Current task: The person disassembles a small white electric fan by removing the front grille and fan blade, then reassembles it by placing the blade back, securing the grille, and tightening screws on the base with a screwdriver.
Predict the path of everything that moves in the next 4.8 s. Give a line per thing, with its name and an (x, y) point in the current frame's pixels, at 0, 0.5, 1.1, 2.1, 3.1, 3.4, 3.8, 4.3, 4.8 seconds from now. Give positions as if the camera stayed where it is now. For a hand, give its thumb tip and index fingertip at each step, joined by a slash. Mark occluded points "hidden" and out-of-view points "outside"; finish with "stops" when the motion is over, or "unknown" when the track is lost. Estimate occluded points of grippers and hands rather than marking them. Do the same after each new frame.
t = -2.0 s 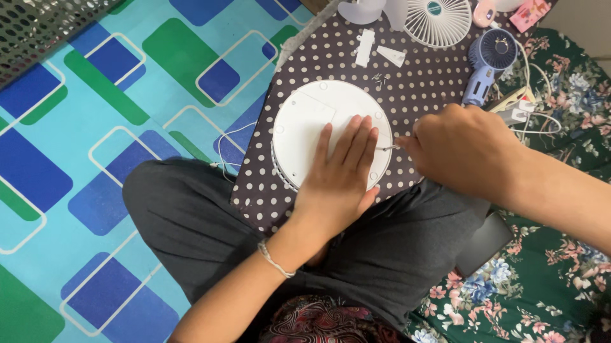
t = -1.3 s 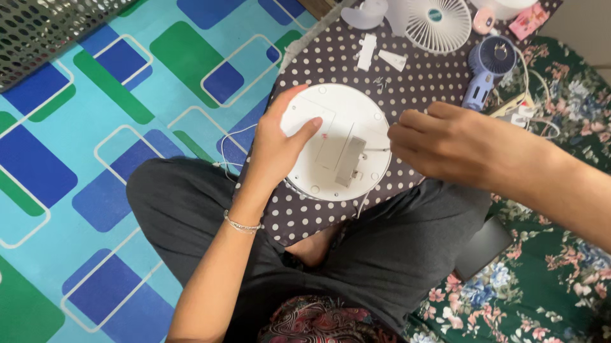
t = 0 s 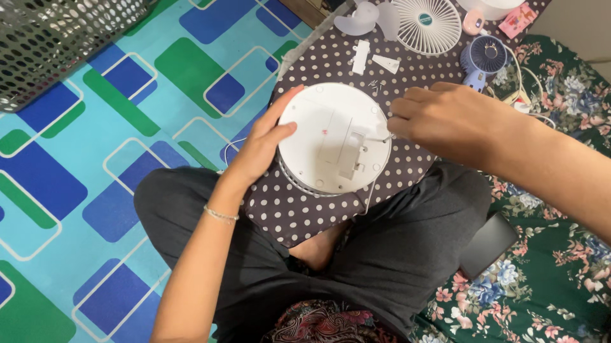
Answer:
white fan with round base: (334, 138) (335, 147) (330, 149) (326, 144) (329, 147) (329, 144) (331, 145) (332, 149) (337, 156)
screwdriver: (390, 138) (388, 132) (397, 117) (383, 137) (391, 133) (389, 137) (383, 140) (383, 134) (392, 128)
left hand: (294, 128)/(301, 89) (294, 156)/(283, 117) (287, 161)/(275, 122) (279, 142)/(279, 104) (282, 149)/(280, 108) (279, 143)/(282, 103) (282, 144)/(285, 102) (287, 157)/(280, 116) (297, 175)/(279, 136)
right hand: (422, 131)/(402, 127) (397, 134)/(420, 134) (406, 122)/(418, 112) (405, 124)/(402, 126) (404, 128)/(411, 123) (416, 130)/(411, 129) (413, 133)/(399, 125) (389, 132)/(416, 133) (400, 128)/(413, 114)

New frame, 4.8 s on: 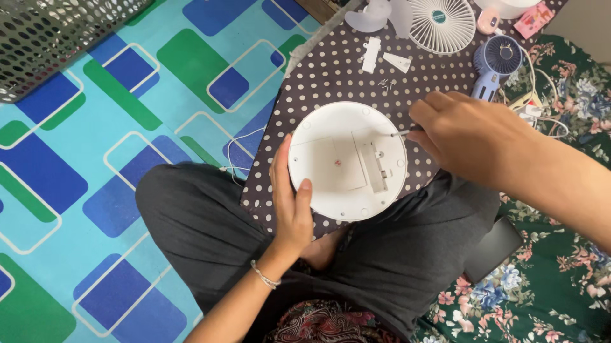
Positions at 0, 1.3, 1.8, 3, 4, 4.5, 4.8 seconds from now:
white fan with round base: (347, 161) (342, 157) (342, 154) (339, 134) (356, 162) (351, 162) (346, 151)
screwdriver: (404, 132) (395, 148) (392, 143) (405, 140) (404, 136) (406, 140) (401, 139)
left hand: (305, 179)/(287, 138) (292, 161)/(291, 118) (293, 159)/(291, 115) (292, 114)/(308, 82) (313, 180)/(297, 142) (304, 174)/(292, 138) (295, 153)/(294, 116)
right hand: (413, 134)/(426, 119) (436, 146)/(416, 137) (400, 138)/(424, 140) (445, 147)/(418, 131) (416, 132)/(426, 123) (440, 140)/(419, 124) (438, 144)/(413, 126)

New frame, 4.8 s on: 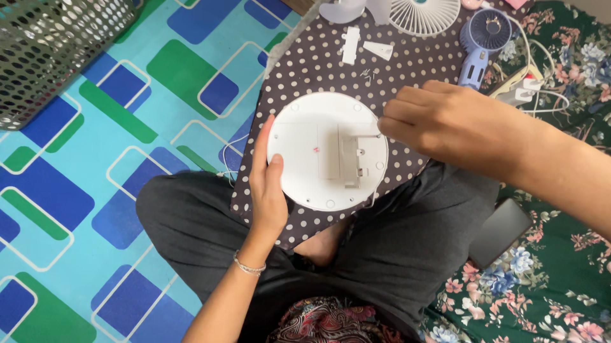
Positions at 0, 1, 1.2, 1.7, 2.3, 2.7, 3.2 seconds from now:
screwdriver: (378, 135) (386, 137) (391, 139) (383, 161) (367, 168) (363, 171) (362, 174)
left hand: (276, 158)/(272, 120) (279, 160)/(274, 124) (272, 145)/(278, 111) (279, 113)/(304, 88) (275, 115)/(303, 89) stops
right hand: (416, 138)/(389, 122) (395, 134)/(409, 122) (430, 135)/(402, 122) (428, 171)/(396, 151) (417, 173)/(388, 159) (407, 162)/(390, 159) (406, 178)/(373, 174)

